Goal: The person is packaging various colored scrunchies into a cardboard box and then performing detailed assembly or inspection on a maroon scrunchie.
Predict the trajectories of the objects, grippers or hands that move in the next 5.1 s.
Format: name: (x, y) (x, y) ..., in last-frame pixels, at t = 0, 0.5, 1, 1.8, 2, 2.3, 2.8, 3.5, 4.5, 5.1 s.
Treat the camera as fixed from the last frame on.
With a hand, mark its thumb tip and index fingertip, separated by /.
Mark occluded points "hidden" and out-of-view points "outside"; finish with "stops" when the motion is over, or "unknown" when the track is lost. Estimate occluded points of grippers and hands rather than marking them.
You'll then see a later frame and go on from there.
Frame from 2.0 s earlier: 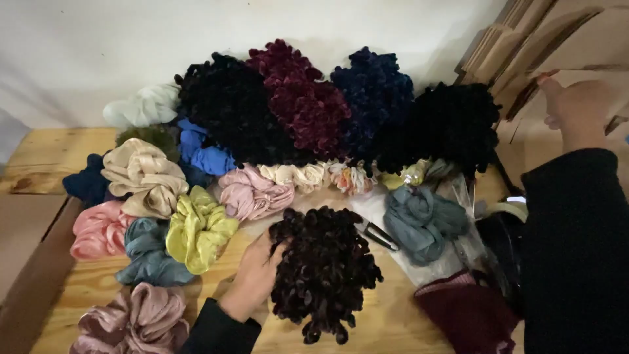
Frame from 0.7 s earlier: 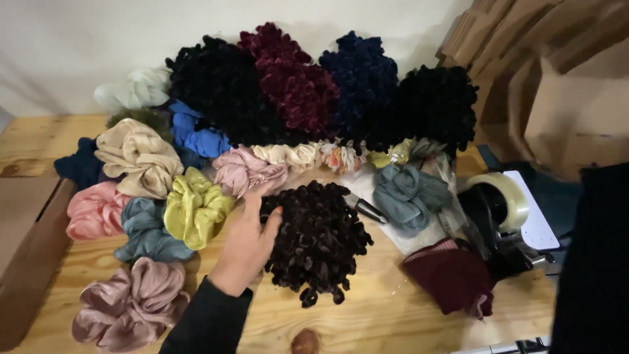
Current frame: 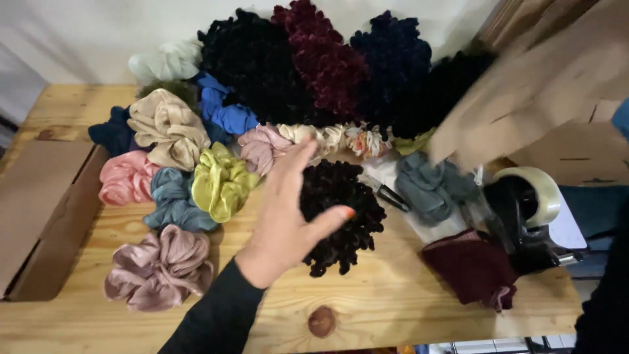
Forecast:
dark brown ruffled scrunchie: (336, 214) (336, 214) (336, 214) (516, 206) (385, 321) (339, 264) (331, 283) (327, 332) stops
brown cardboard mailer box: hidden (341, 185) (192, 174) (336, 236) (350, 247) (346, 248) (339, 253) stops
left hand: (349, 211)/(314, 142) (296, 214)/(261, 169) (65, 204)/(67, 213) (256, 217)/(254, 201) (278, 234)/(277, 229) (264, 241)/(263, 219) (272, 343)/(275, 284) outside/(286, 319) (290, 329)/(290, 311) outside/(279, 333)

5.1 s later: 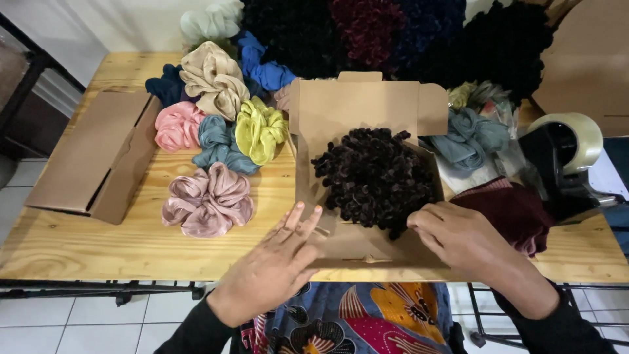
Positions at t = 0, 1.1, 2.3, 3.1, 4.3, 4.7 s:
brown cardboard mailer box: (367, 187) (363, 169) (367, 171) (373, 169) (377, 169) (379, 166)
left hand: (317, 272)/(313, 253) (325, 254)/(323, 209) (311, 241)/(302, 195) (309, 236)/(299, 212) (334, 238)/(332, 204) (338, 241)/(338, 201)
right hand: (419, 228)/(413, 228) (409, 202)/(404, 197) (411, 238)/(408, 197) (420, 240)/(420, 197) (408, 240)/(397, 210) (383, 243)/(384, 208)

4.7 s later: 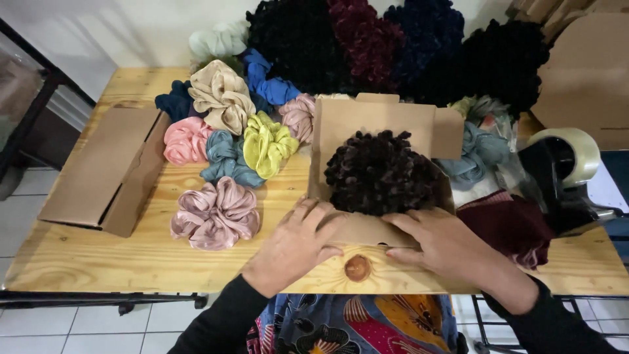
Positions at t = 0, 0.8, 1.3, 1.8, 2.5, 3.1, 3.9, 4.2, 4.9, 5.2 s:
dark brown ruffled scrunchie: (381, 175) (404, 140) (366, 172) (372, 171) (372, 171) (362, 202) (351, 211) (348, 211) (356, 230) (342, 230)
brown cardboard mailer box: (381, 179) (378, 180) (379, 178) (380, 181) (376, 178) (386, 188) (356, 188) (351, 188) (361, 197) (362, 200)
left hand: (342, 252)/(341, 214) (339, 243)/(343, 215) (337, 246)/(345, 213) (343, 245)/(340, 206) (344, 251)/(334, 227) (353, 254)/(355, 194) (356, 265)/(337, 189) (366, 269)/(359, 192) (363, 286)/(359, 206) (313, 220)/(288, 171)
right hand: (386, 254)/(386, 219) (430, 148)/(432, 139) (395, 199)/(386, 178) (353, 258)/(343, 214) (370, 221)/(362, 210) (376, 232)/(375, 221) (372, 241)/(365, 201) (364, 243)/(360, 208) (354, 245)/(352, 197) (355, 242)/(354, 196)

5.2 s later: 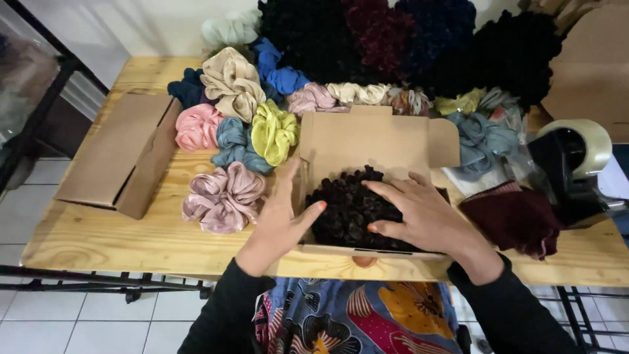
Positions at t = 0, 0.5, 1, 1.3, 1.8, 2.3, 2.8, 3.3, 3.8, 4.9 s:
dark brown ruffled scrunchie: (356, 211) (354, 212) (368, 214) (372, 212) (373, 208) (356, 207) stops
brown cardboard mailer box: (374, 187) (372, 187) (377, 188) (379, 187) (377, 187) (368, 196) (378, 192) (390, 196) (393, 208) (386, 177)
left hand: (324, 205)/(300, 157) (328, 225)/(327, 177) (354, 259)/(351, 204) (354, 262)/(349, 204) (352, 248)/(345, 202) (349, 238)/(323, 221) (347, 233)/(330, 197) (341, 234)/(316, 218) (342, 234)/(306, 205) (344, 214)/(328, 180)
right hand: (365, 228)/(365, 183) (370, 227)/(367, 188) (384, 200)/(380, 155) (446, 141)/(452, 123) (464, 170)/(488, 110) (456, 209)/(451, 194) (324, 216)/(313, 185) (332, 134)/(295, 140) (316, 181)/(309, 176) (397, 198)/(394, 173)

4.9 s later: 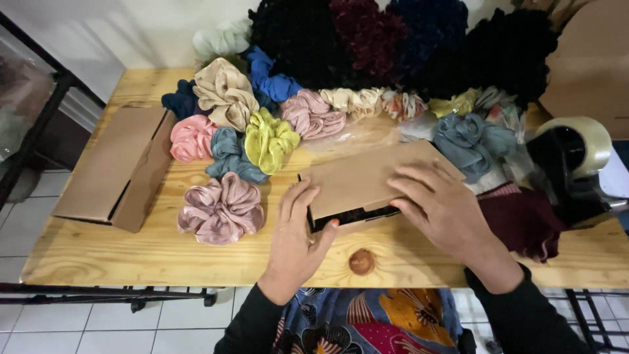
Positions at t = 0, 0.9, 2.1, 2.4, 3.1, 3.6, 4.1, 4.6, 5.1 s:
brown cardboard mailer box: (378, 184) (387, 177) (381, 182) (381, 181) (380, 184) (378, 184) (371, 183) (354, 184) (88, 153)
left hand: (337, 222)/(320, 188) (339, 210)/(324, 184) (345, 217)/(324, 185) (346, 216)/(325, 184) (351, 225)/(346, 190) (347, 213)/(349, 189) (342, 224)/(324, 175) (323, 237)/(304, 179) (111, 197)/(45, 180)
right hand: (390, 204)/(386, 179) (362, 238)/(352, 207) (385, 207)/(386, 191) (383, 207)/(388, 193) (394, 212)/(386, 202) (388, 228)/(382, 188) (391, 214)/(391, 166) (419, 200)/(419, 157) (423, 194)/(419, 165)

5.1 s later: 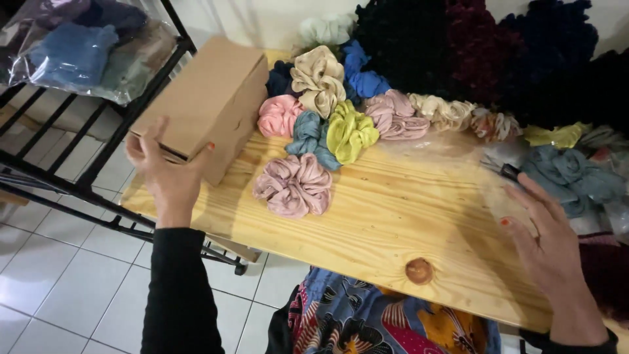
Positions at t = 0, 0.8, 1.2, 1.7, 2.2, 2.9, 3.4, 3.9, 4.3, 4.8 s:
brown cardboard mailer box: (204, 106) (205, 113) (202, 113) (191, 115) stops
maroon ruffled scrunchie: (482, 51) (482, 51) (482, 51) (482, 51) (482, 51) (476, 18) outside (521, 157) (459, 156) (454, 160)
small black thread snips: (505, 171) (505, 171) (505, 171) (497, 163) (497, 162) (503, 29) outside (589, 78) (481, 150) hidden
left hand: (212, 149)/(169, 121) (207, 169)/(153, 131) (193, 169)/(164, 164) (326, 164)/(309, 124) (439, 180)/(444, 159) (429, 171)/(432, 161) (423, 151)/(422, 127) (485, 159)/(469, 155) (439, 139)/(426, 138) (423, 125)/(435, 124)
right hand: (507, 218)/(507, 188) (488, 238)/(486, 210) (486, 239)/(482, 213) (503, 178)/(506, 174) (499, 175)/(506, 164) (475, 45)/(503, 42) outside (558, 85)/(562, 76) (465, 151)/(458, 142) (469, 157)/(459, 173)

